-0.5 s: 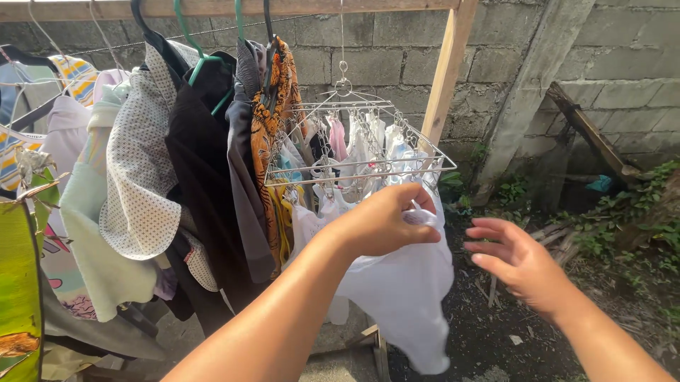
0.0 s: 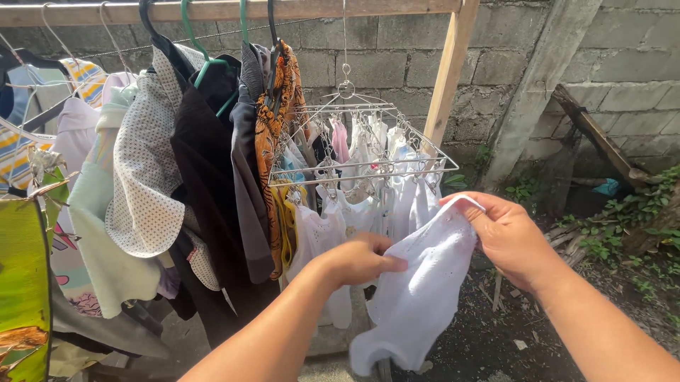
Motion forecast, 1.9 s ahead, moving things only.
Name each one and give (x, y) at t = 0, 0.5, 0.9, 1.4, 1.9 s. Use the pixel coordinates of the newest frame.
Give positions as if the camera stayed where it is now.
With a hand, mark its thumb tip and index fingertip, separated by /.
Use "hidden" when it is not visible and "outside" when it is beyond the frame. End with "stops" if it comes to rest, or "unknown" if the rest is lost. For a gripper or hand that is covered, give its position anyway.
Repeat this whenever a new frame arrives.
small white garment: (422, 281) (435, 267) (436, 281) (433, 302) (398, 273)
left hand: (403, 268)/(400, 266) (379, 232)/(376, 234) (385, 243)/(376, 237) (349, 270)/(345, 242) (392, 221)/(381, 215)
right hand: (461, 206)/(442, 205) (526, 232)/(526, 236) (524, 248)/(522, 245) (518, 262)/(515, 264) (414, 227)/(407, 219)

